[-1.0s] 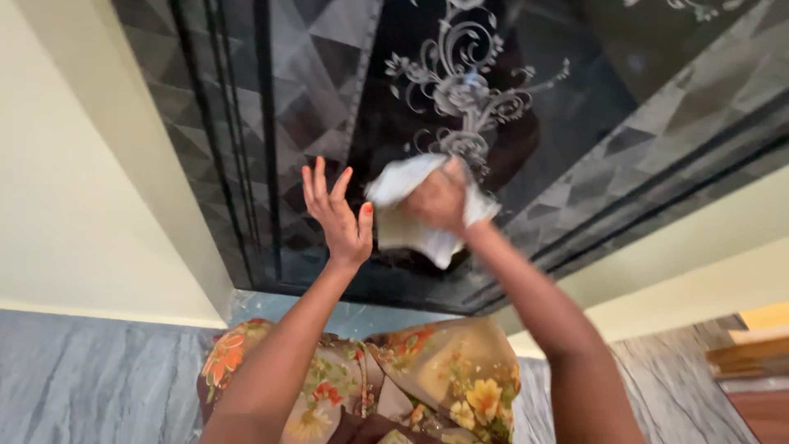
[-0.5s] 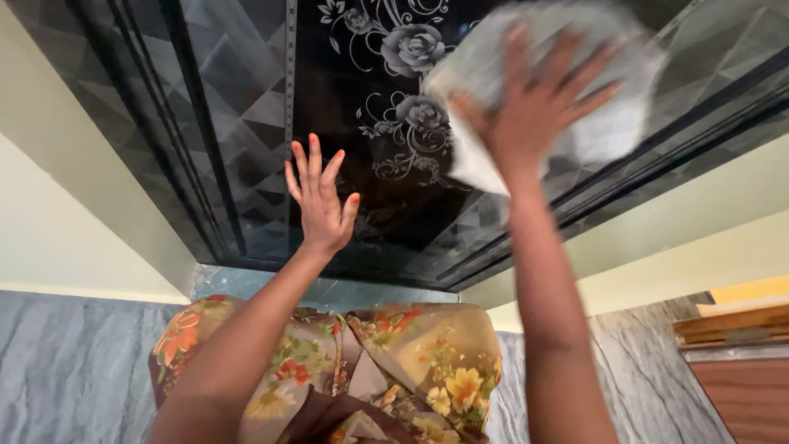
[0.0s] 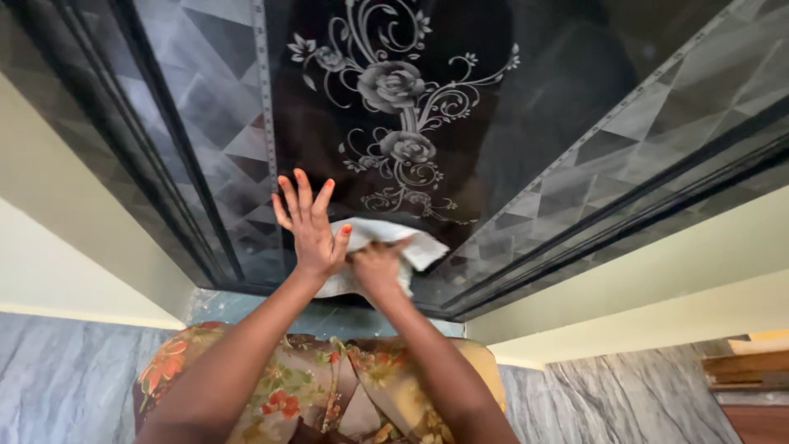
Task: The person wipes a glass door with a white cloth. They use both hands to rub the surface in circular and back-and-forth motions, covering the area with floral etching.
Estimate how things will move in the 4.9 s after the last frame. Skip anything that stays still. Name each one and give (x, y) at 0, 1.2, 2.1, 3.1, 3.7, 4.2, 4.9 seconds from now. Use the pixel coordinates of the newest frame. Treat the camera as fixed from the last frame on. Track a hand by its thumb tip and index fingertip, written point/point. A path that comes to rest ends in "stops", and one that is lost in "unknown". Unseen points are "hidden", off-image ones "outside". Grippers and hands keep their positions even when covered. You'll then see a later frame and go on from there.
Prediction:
white cloth: (376, 255) (513, 230) (444, 189) (397, 241) (558, 248) (509, 276) (464, 243)
left hand: (349, 224)/(326, 182) (345, 219)/(307, 170) (362, 231)/(345, 184) (389, 242)/(386, 201) (390, 245)/(390, 207) (387, 246)/(389, 209) (389, 258)/(381, 217)
right hand: (348, 258)/(356, 250) (506, 191)/(560, 184) (416, 173)/(452, 147) (374, 235)/(385, 214) (564, 224)/(591, 222) (518, 253)/(531, 255) (429, 221)/(447, 209)

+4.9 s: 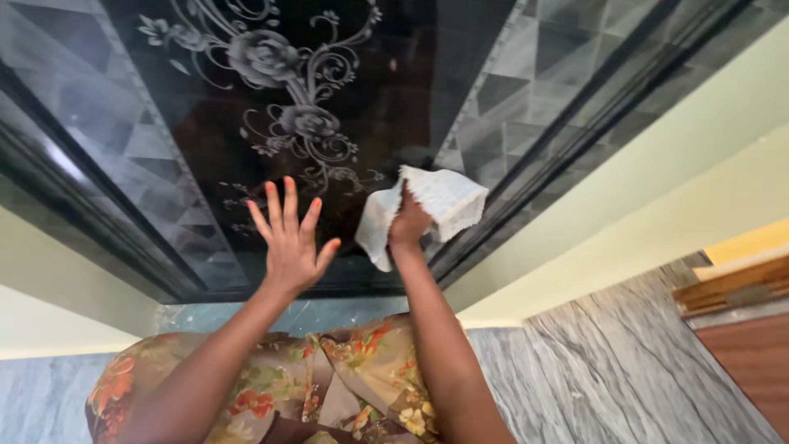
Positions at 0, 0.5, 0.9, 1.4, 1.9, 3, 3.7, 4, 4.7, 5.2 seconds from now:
white cloth: (419, 212) (293, 240) (274, 223) (169, 194) (216, 38) (381, 128) (149, 231) (165, 233) (315, 176) (330, 211)
left hand: (340, 241)/(321, 200) (292, 263)/(282, 248) (252, 223)/(248, 213) (218, 173)/(161, 154) (234, 13)/outside (429, 162)/(436, 109) (198, 197)/(161, 192) (214, 201)/(165, 198) (323, 174)/(313, 138) (304, 203)/(293, 172)
right hand: (381, 197)/(396, 181) (278, 245)/(269, 233) (268, 227)/(265, 206) (449, 174)/(487, 155) (457, 182)/(491, 164) (471, 185)/(505, 165) (470, 184)/(506, 162) (420, 197)/(443, 177) (368, 187)/(390, 161) (305, 200)/(326, 169)

